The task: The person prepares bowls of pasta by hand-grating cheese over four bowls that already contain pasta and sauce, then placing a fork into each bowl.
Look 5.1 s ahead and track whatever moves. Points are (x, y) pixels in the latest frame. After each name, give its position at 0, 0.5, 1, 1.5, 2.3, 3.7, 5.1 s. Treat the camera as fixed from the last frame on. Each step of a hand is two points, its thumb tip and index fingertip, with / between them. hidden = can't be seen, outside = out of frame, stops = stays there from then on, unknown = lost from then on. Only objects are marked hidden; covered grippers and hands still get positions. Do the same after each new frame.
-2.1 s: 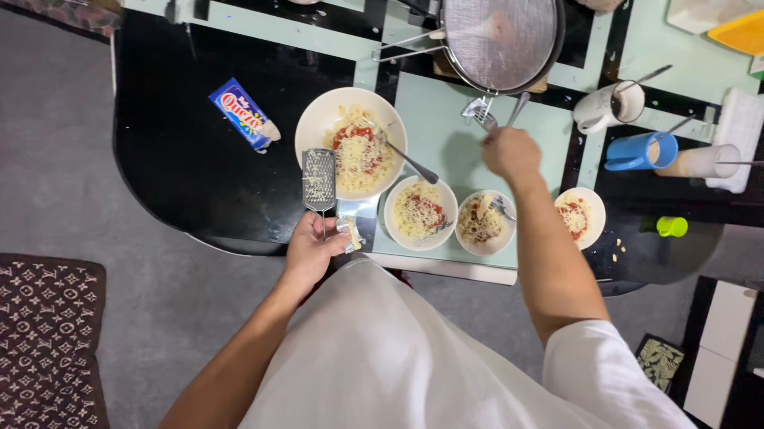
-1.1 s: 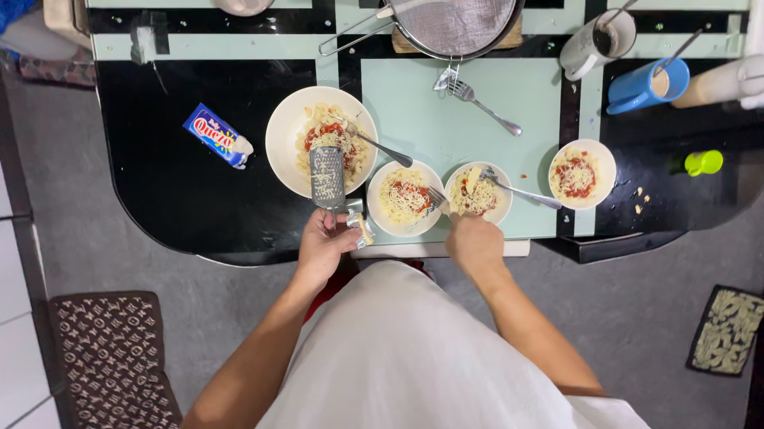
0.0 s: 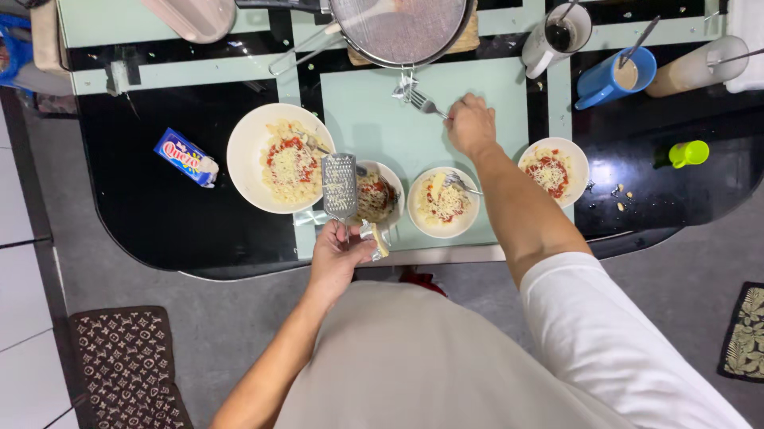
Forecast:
small metal cheese grater: (339, 188) (394, 177) (400, 185) (382, 194) (352, 183) (227, 131) (218, 143)
blue Quezo cheese pack: (186, 157) (186, 157) (186, 157) (186, 157) (186, 157) (218, 164) (231, 170)
small foil-wrapped cheese piece: (376, 241) (426, 231) (430, 241) (416, 247) (397, 230) (255, 213) (275, 162)
metal fork: (442, 113) (589, 166) (579, 163) (572, 153) (579, 165) stops
left hand: (371, 248)/(353, 235) (422, 232)/(408, 220) (427, 242)/(404, 234) (416, 246)/(399, 234) (392, 231)/(365, 231) (204, 176)/(204, 160) (245, 189)/(214, 150)
right hand: (448, 123)/(450, 119) (601, 181)/(595, 170) (594, 176)/(583, 163) (589, 165)/(575, 155) (452, 209)/(445, 186) (249, 223)/(258, 214) (275, 175)/(277, 151)

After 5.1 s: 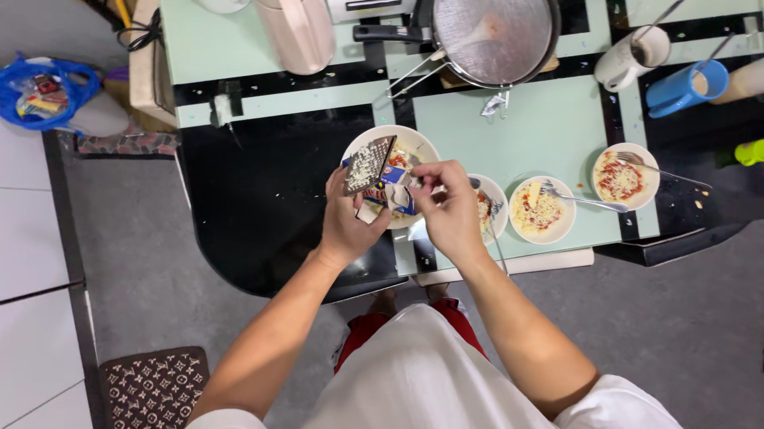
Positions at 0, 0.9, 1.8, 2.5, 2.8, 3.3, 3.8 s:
small metal cheese grater: (368, 166) (523, 119) (554, 156) (541, 159) (551, 176) (534, 171) (528, 182)
blue Quezo cheese pack: (387, 191) (572, 87) (577, 69) stops
left hand: (385, 209)/(373, 172) (509, 164)/(501, 160) (529, 164)/(523, 158) (519, 154)/(515, 145) (528, 161)/(524, 150) (522, 133)/(533, 144) (518, 147)/(526, 155)
right hand: (414, 193)/(417, 171) (567, 103)/(583, 99) (623, 199)/(624, 195) (586, 244)/(581, 242) (555, 244)/(549, 239) (554, 259)/(551, 253) (569, 247)/(566, 239)

